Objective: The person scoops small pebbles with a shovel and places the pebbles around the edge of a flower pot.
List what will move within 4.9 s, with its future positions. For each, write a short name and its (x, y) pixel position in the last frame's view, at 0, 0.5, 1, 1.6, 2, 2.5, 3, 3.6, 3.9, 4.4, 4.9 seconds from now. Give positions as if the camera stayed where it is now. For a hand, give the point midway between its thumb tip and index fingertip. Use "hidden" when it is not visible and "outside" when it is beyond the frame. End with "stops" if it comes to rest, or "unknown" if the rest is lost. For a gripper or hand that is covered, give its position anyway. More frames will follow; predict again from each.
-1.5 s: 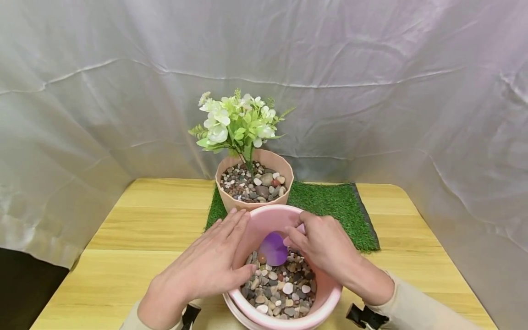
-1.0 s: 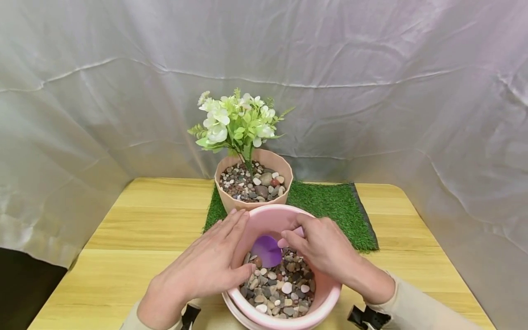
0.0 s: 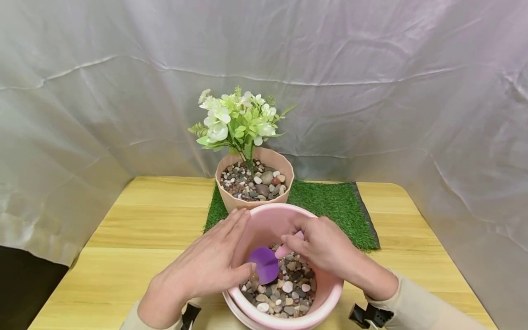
purple shovel with pink handle: (274, 258) (275, 264) (278, 270) (279, 268) (281, 260) (281, 249) (288, 238) (309, 220) (316, 192) (308, 166) (308, 164)
right hand: (287, 239) (290, 248) (291, 246) (292, 241) (298, 233) (307, 225) (315, 219) (340, 200) (347, 174) (333, 147) (327, 147)

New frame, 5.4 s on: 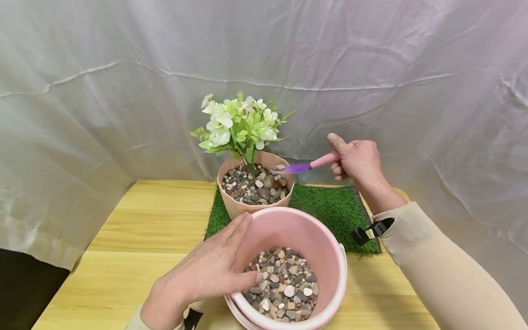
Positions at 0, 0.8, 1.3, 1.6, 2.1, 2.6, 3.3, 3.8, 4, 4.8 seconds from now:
purple shovel with pink handle: (308, 166) (312, 171) (312, 174) (312, 189) (301, 232) (297, 238) (287, 252) (299, 256) (310, 266) (292, 275)
right hand: (327, 147) (332, 158) (340, 161) (344, 177) (322, 216) (309, 232) (296, 246) (308, 241) (317, 242) (300, 250)

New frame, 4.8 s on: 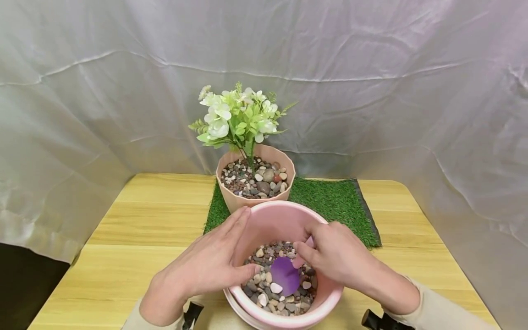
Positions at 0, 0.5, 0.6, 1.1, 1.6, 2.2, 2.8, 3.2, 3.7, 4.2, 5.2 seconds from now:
purple shovel with pink handle: (291, 269) (289, 266) (288, 267) (288, 269) (285, 269) (286, 266) (289, 264) (291, 261) (297, 250) (308, 235) (316, 165)
right hand: (299, 244) (298, 245) (297, 244) (300, 245) (299, 245) (301, 241) (306, 237) (310, 234) (321, 226) (334, 211) (345, 149)

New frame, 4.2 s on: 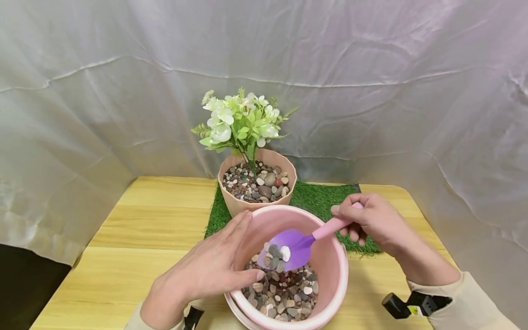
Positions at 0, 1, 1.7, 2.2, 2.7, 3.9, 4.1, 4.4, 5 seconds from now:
purple shovel with pink handle: (309, 239) (318, 170) (319, 171) (321, 170) (319, 170) (311, 164) (309, 165) (310, 167) (305, 221)
right hand: (336, 216) (346, 154) (344, 156) (347, 156) (345, 156) (336, 155) (335, 155) (339, 156) (329, 201)

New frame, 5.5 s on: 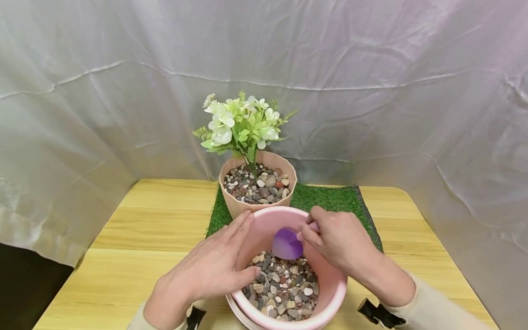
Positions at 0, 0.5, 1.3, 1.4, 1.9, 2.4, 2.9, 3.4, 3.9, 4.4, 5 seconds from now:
purple shovel with pink handle: (296, 238) (291, 243) (281, 250) (280, 250) (278, 261) (280, 268) (284, 277) (284, 275) (286, 274) (289, 264) (289, 251)
right hand: (307, 226) (301, 230) (292, 239) (292, 239) (292, 244) (295, 248) (300, 256) (299, 252) (302, 250) (311, 240) (318, 231)

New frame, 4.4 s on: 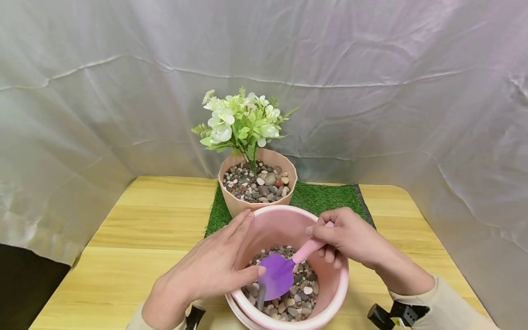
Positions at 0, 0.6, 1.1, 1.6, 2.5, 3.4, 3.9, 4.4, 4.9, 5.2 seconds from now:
purple shovel with pink handle: (290, 263) (290, 250) (304, 239) (324, 199) (318, 167) (322, 166) (318, 168) (318, 176) (311, 223) (298, 240)
right hand: (311, 239) (319, 230) (333, 221) (357, 183) (348, 156) (349, 154) (346, 156) (351, 162) (334, 201) (311, 222)

